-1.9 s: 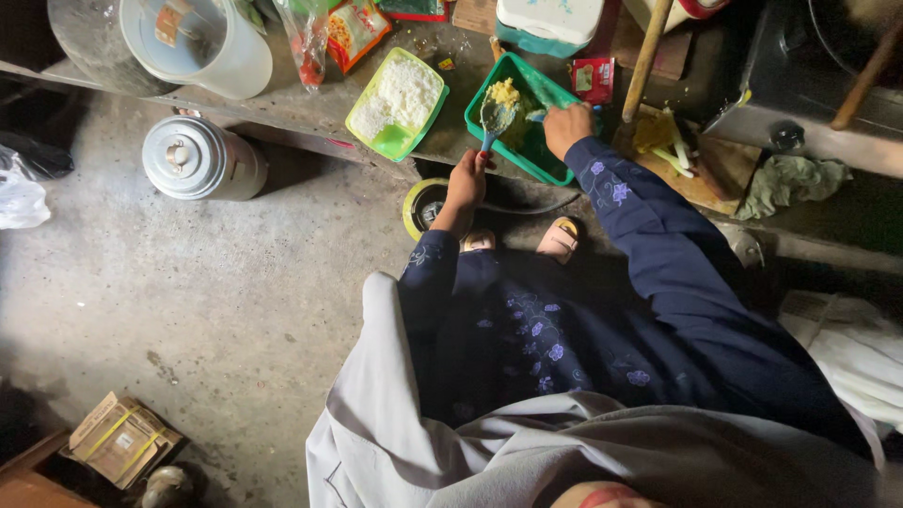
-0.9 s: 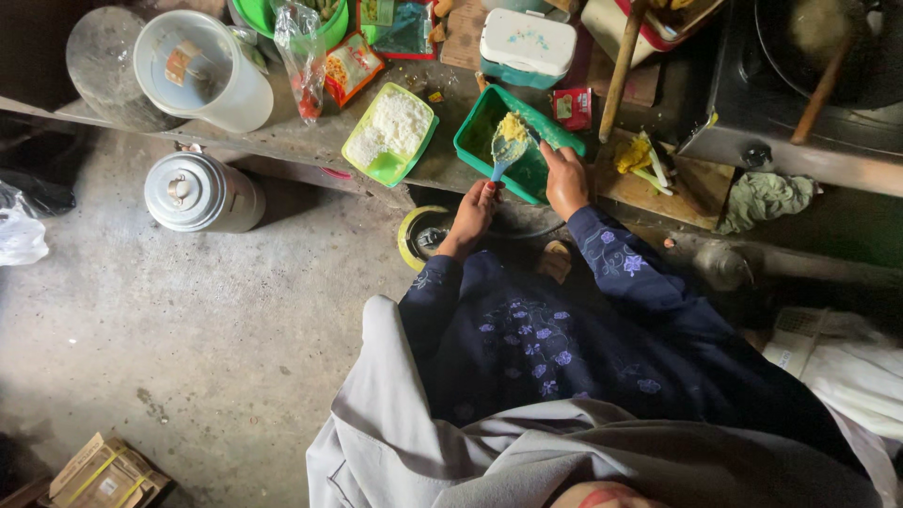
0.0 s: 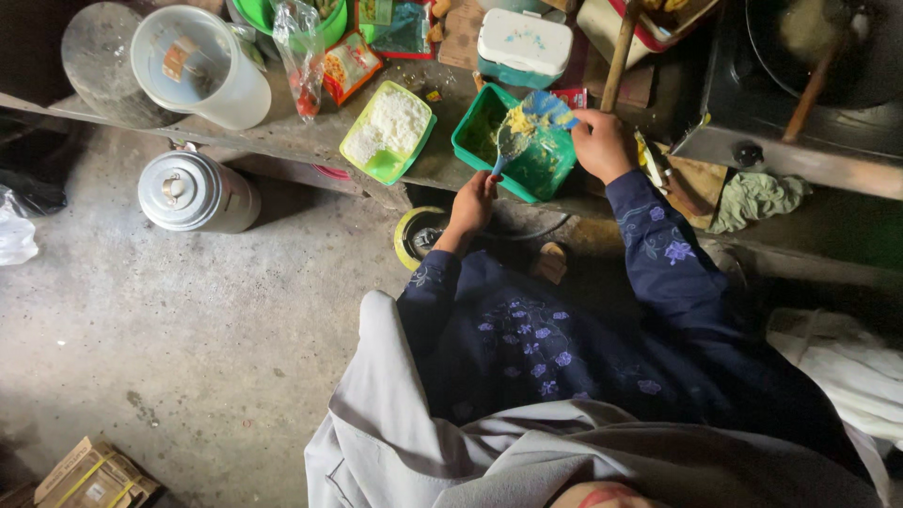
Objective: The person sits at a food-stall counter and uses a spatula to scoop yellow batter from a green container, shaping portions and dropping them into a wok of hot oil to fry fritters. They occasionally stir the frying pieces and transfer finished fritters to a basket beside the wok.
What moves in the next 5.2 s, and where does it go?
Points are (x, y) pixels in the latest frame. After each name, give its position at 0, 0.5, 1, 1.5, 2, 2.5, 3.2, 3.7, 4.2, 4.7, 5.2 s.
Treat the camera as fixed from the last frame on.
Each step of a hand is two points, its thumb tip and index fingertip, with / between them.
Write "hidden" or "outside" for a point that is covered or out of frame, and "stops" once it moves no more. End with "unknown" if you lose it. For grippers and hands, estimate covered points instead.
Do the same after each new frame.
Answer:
blue plastic spoon: (508, 147) (522, 142) (576, 116) (613, 93) (602, 97) (619, 97) (546, 117) (498, 145) (499, 152) (497, 150) (498, 143)
blue plastic rice paddle: (550, 111) (569, 111) (669, 65) (707, 50) (653, 82) (687, 71) (597, 101) (550, 108) (531, 132) (520, 144) (557, 130)
left hand: (497, 171)/(500, 175) (506, 166)/(519, 171) (549, 153)/(564, 159) (582, 132)/(593, 139) (579, 138)/(590, 142) (597, 135)/(600, 142) (530, 153)/(543, 158) (488, 176)/(501, 181) (494, 184)/(495, 186) stops
right hand: (570, 118)/(562, 106) (598, 118)/(594, 104) (695, 92)/(699, 72) (720, 94)/(730, 72) (663, 114)/(670, 95) (691, 113)/(699, 94) (631, 112)/(625, 99) (572, 137)/(569, 116) (548, 159)/(542, 137) (529, 158)/(524, 144) (581, 149)/(570, 136)

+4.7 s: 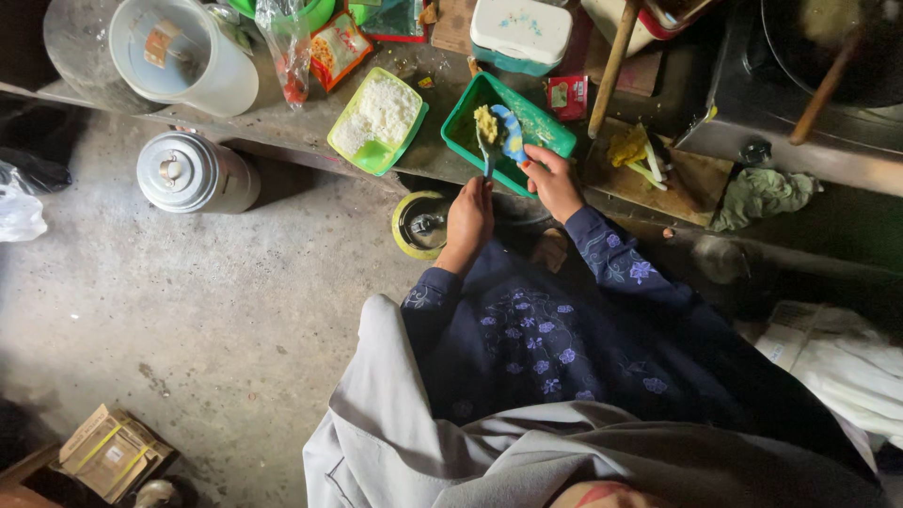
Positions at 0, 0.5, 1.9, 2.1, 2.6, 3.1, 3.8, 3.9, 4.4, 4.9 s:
blue plastic rice paddle: (511, 138) (555, 124) (853, 25) (845, 28) (839, 31) (861, 23) (643, 144) (627, 163) (541, 157) (541, 157)
left hand: (489, 182)/(485, 181) (488, 177)/(486, 179) (495, 172)/(495, 173) (493, 174)/(492, 176) (493, 175)/(492, 179) (499, 172)/(497, 175) (486, 174)/(489, 175) (485, 174)/(488, 176) (491, 167)/(491, 174) (479, 165)/(480, 173)
right hand: (520, 154)/(515, 139) (574, 146)/(563, 131) (853, 46)/(851, 45) (852, 50)/(846, 51) (828, 72)/(849, 46) (852, 31)/(865, 22) (672, 166)/(666, 161) (643, 178)/(640, 173) (586, 149)/(577, 145) (581, 140)/(581, 137)

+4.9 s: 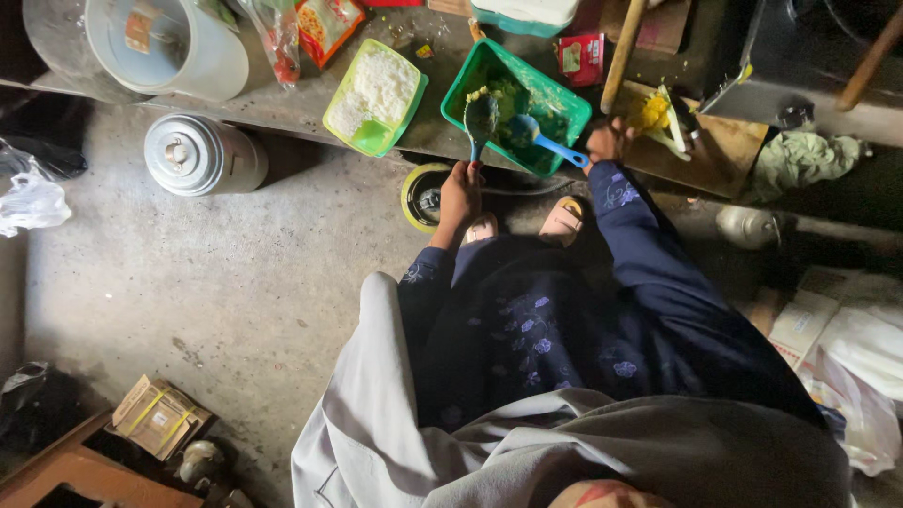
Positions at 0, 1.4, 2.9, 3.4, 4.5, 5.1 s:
blue plastic spoon: (478, 124) (472, 97) (475, 104) (485, 122) (501, 112) (501, 117)
blue plastic rice paddle: (538, 138) (502, 89) (515, 132) (540, 120) (529, 102) (528, 111)
left hand: (481, 147)/(483, 154) (477, 118)/(475, 117) (475, 126)/(478, 131) (484, 144)/(488, 147) (502, 142)/(506, 140) (492, 137)/(514, 141)
right hand: (594, 110)/(594, 107) (513, 86)/(502, 68) (531, 138)/(515, 128) (540, 121)/(537, 98) (545, 115)/(535, 73) (543, 122)/(534, 81)

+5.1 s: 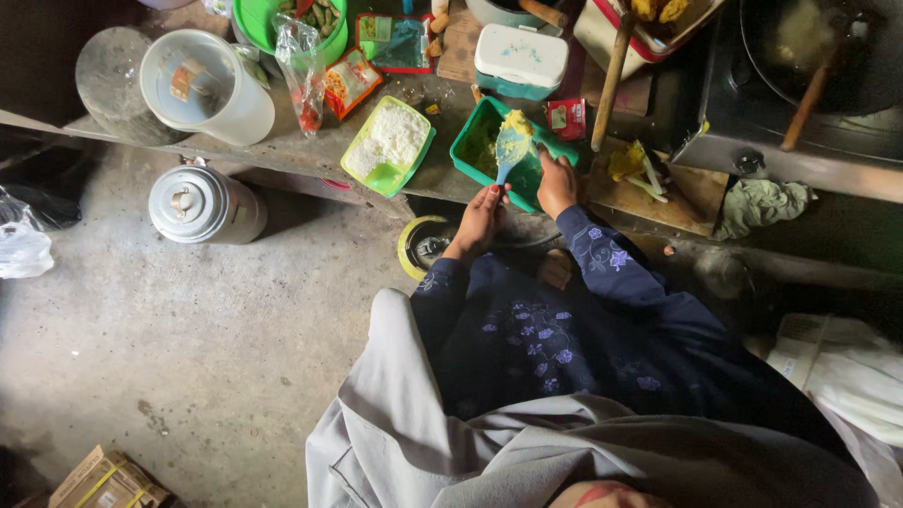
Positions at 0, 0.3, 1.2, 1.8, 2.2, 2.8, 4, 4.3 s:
blue plastic spoon: (508, 154) (496, 162) (501, 173) (497, 174) (493, 170) (500, 171) stops
blue plastic rice paddle: (533, 145) (550, 138) (547, 135) (545, 142) (541, 131) (545, 137) (539, 148) (535, 156)
left hand: (500, 171)/(519, 175) (492, 179)/(507, 183) (493, 195)/(496, 198) (490, 197)/(494, 200) (487, 194)/(497, 198) (490, 194)/(499, 202) (491, 194)/(500, 205) (497, 194)/(506, 203)
right hand: (543, 160)/(535, 126) (547, 140)/(544, 117) (558, 137)/(559, 128) (558, 146)/(560, 144) (559, 144)/(556, 127) (558, 152)/(556, 128) (557, 169)/(551, 147) (553, 179)/(545, 156)

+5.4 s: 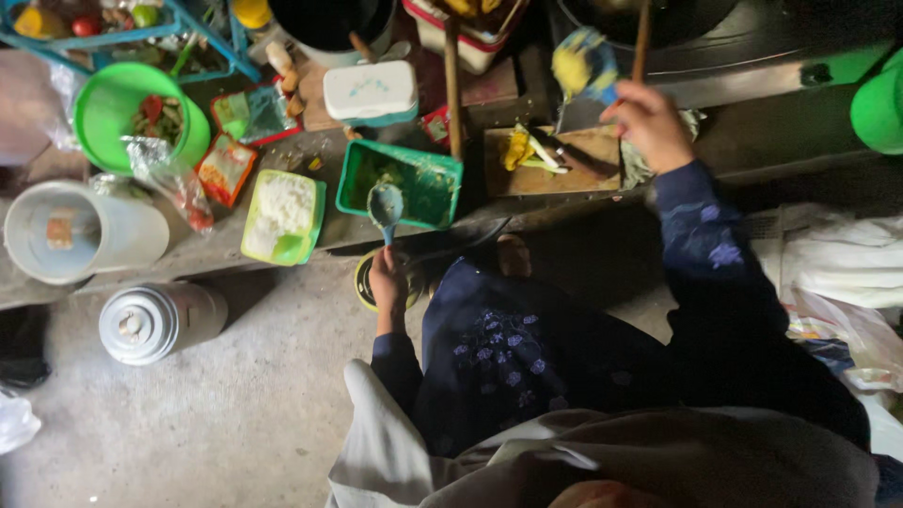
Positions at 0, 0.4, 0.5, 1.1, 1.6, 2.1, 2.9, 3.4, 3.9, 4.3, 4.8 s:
blue plastic spoon: (385, 210) (380, 201) (382, 199) (384, 199) (354, 196) (349, 188) (356, 186) (357, 185) (347, 192) (357, 189) (367, 186)
blue plastic rice paddle: (593, 71) outside outside outside (441, 190) (382, 180) (391, 179) (398, 188) (421, 181) (405, 188) (406, 198)
left hand: (388, 244)/(396, 241) (389, 226)/(397, 222) (393, 224)/(399, 220) (397, 224)/(400, 219) (368, 222)/(372, 222) (355, 201)/(355, 200) (364, 207)/(364, 209) (363, 207)/(364, 208) (354, 206)/(356, 209) (362, 208)/(364, 210) (371, 209)/(372, 211)
right hand: (613, 105)/(609, 85) outside outside outside (480, 195)/(471, 183) (393, 175)/(372, 167) (386, 170)/(386, 168) (396, 186)/(400, 183) (427, 182)/(410, 170) (399, 177)/(406, 181) (421, 197)/(401, 199)

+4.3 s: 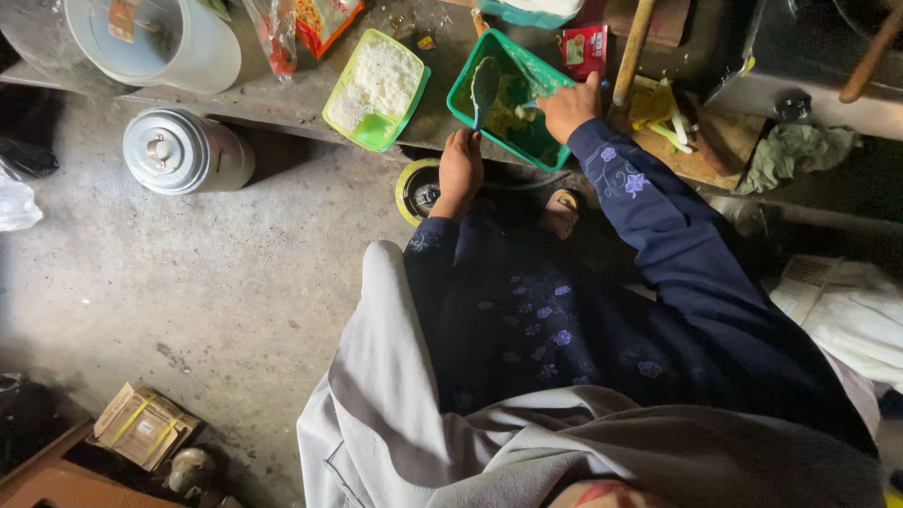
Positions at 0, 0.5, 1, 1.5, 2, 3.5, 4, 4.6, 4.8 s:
blue plastic spoon: (483, 93) (489, 92) (487, 96) (502, 110) (500, 111) (509, 113) (495, 104) stops
blue plastic rice paddle: (529, 110) (524, 121) (547, 114) (547, 102) (536, 88) (536, 80) (541, 68) (537, 58) (540, 68)
left hand: (482, 117)/(478, 120) (484, 120)/(480, 123) (486, 123)/(482, 125) (499, 135)/(495, 132) (497, 137)/(493, 137) (498, 133)/(517, 137) (486, 129)/(497, 134) stops
right hand: (530, 96)/(532, 102) (543, 127)/(516, 120) (555, 113)/(543, 95) (559, 93)/(554, 83) (556, 100)/(549, 76) (551, 106)/(543, 72) (551, 78)/(545, 75) (563, 85)/(564, 66) (564, 83)/(565, 74)

